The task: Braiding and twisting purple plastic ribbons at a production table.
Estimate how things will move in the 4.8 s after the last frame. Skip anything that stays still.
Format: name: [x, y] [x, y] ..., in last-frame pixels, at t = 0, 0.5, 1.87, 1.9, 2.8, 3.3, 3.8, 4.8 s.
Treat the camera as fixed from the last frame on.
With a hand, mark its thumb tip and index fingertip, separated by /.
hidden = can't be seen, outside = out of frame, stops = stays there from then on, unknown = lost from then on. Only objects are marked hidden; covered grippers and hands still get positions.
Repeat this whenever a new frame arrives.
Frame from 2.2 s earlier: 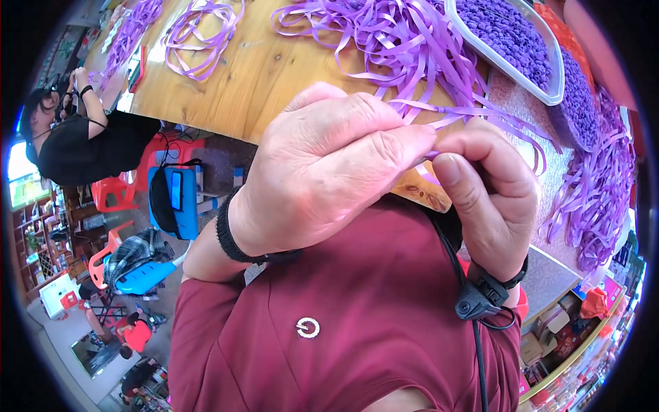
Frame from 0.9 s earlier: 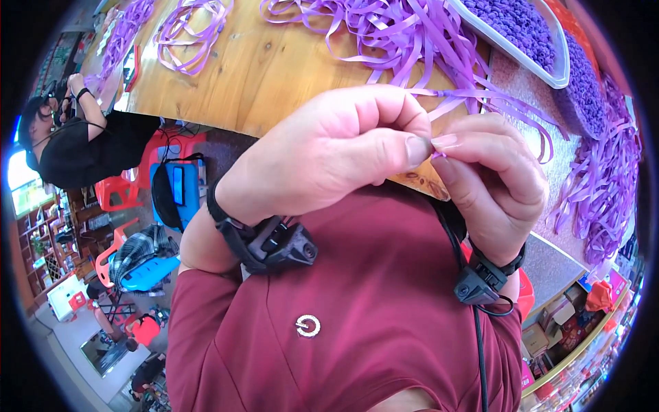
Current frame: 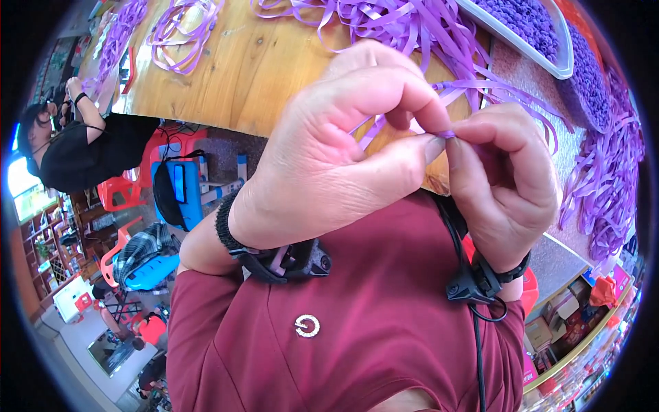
purple ribbon with bead clasps: [446, 135] [461, 143] [459, 168] [453, 164] [454, 149] [426, 121] [403, 144] [424, 145]
left hand: [416, 132]/[424, 118] [446, 137]/[457, 125] [416, 171]/[423, 156] [412, 176]/[418, 166] [332, 132]/[343, 127] [294, 128]/[305, 124] [366, 150]/[361, 136] [396, 152]/[399, 151]
right hand: [457, 140]/[462, 125] [469, 138]/[477, 131] [453, 175]/[458, 165] [451, 179]/[456, 168] unknown

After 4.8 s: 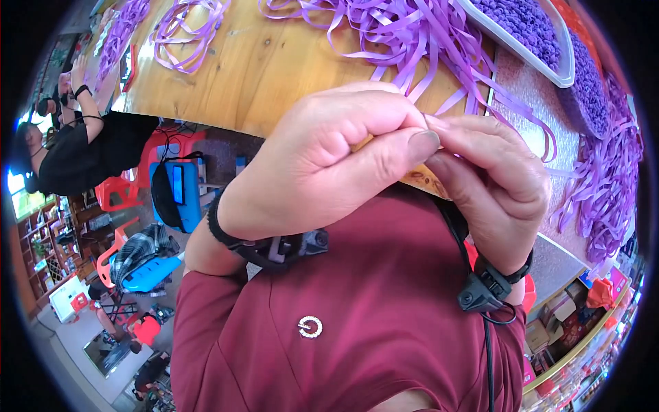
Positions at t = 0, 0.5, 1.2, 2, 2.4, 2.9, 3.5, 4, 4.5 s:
purple ribbon with bead clasps: [437, 150] [457, 173] [474, 159] [466, 163] [459, 164] [460, 169] [429, 101] [499, 159] [472, 150]
left hand: [410, 157]/[412, 156] [441, 157]/[441, 154] [448, 156]/[460, 143] [451, 162]/[457, 147] [433, 157]/[446, 147] [437, 184]/[455, 143] [203, 56]/[213, 85] [472, 170]/[497, 114] [393, 144]/[410, 132]
right hand: [440, 153]/[438, 133] [454, 179]/[461, 157] [476, 161]/[488, 153] [471, 167]/[483, 157] [458, 174]/[470, 153] [474, 179]/[482, 170] [532, 177]/[530, 153] [535, 170]/[516, 158] [563, 163]/[548, 175]

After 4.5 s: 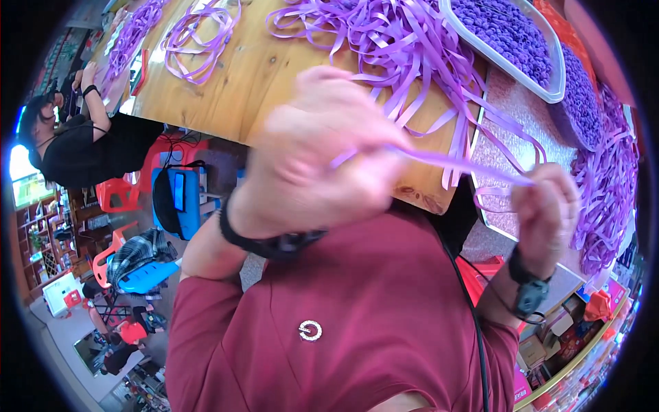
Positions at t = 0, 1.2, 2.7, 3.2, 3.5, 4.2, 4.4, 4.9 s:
purple ribbon with bead clasps: [453, 163] [341, 125] [381, 118] [372, 131] [363, 130] [453, 137] [454, 143] [441, 167]
left hand: [378, 158]/[393, 147] [144, 109]/[153, 103] [100, 121]/[98, 107] [89, 139]/[86, 127] [93, 140]/[90, 125] [125, 120]/[126, 105] [134, 101]/[135, 79] [402, 129]/[421, 96]
right hand: [546, 173]/[532, 185] [606, 183]/[595, 177] [602, 212]/[604, 197] [602, 206]/[601, 197] [598, 204]/[598, 203] [595, 207]/[595, 205] [604, 209]/[602, 208] [506, 161]/[507, 125]

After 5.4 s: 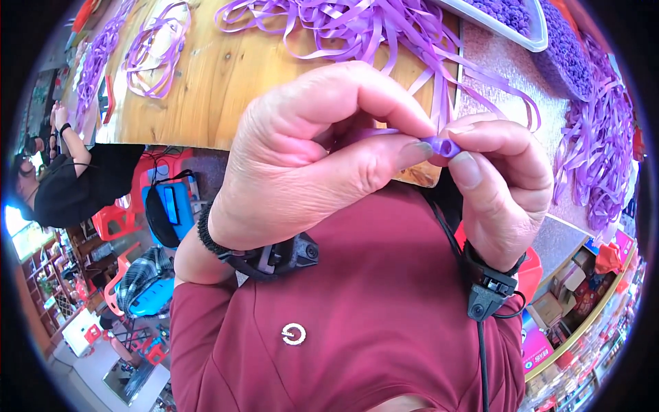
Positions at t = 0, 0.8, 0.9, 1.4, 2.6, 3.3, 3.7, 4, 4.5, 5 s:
purple ribbon with bead clasps: [438, 144] [424, 141] [422, 140] [414, 139] [418, 157] [410, 140] [427, 148] [420, 154] [409, 164] [421, 163]
left hand: [405, 158]/[412, 128] [397, 154]/[414, 145] [391, 141]/[410, 135] [393, 144]/[401, 125] [394, 165]/[398, 149] [403, 164]/[410, 114] [391, 145]/[417, 134] [380, 163]/[417, 163] [384, 177]/[391, 164] [401, 177]/[411, 155]
right hand: [464, 170]/[457, 137] [434, 157]/[435, 138] [435, 151]/[434, 132] [434, 153]/[435, 136] [426, 159]/[419, 163] [463, 109]/[420, 144] [455, 124]/[424, 166] [448, 142]/[417, 182] [438, 149]/[409, 179] [444, 128]/[412, 172]

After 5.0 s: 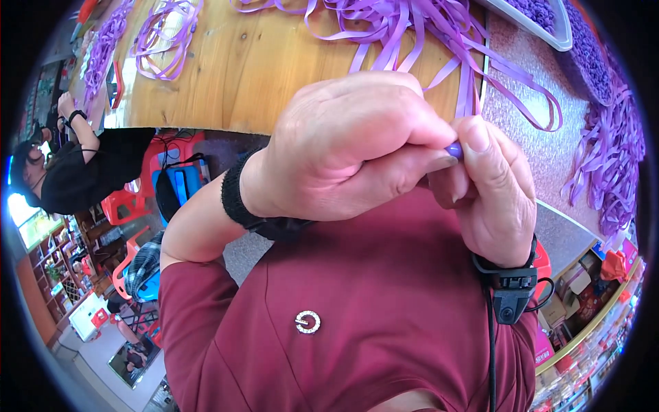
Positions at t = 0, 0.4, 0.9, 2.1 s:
purple ribbon with bead clasps: [453, 150] [420, 105] hidden hidden
left hand: [432, 163]/[444, 140] [383, 101]/[409, 63] unknown
right hand: [479, 115]/[443, 159] [488, 107]/[435, 120] [532, 90]/[513, 70] [502, 88]/[493, 77]

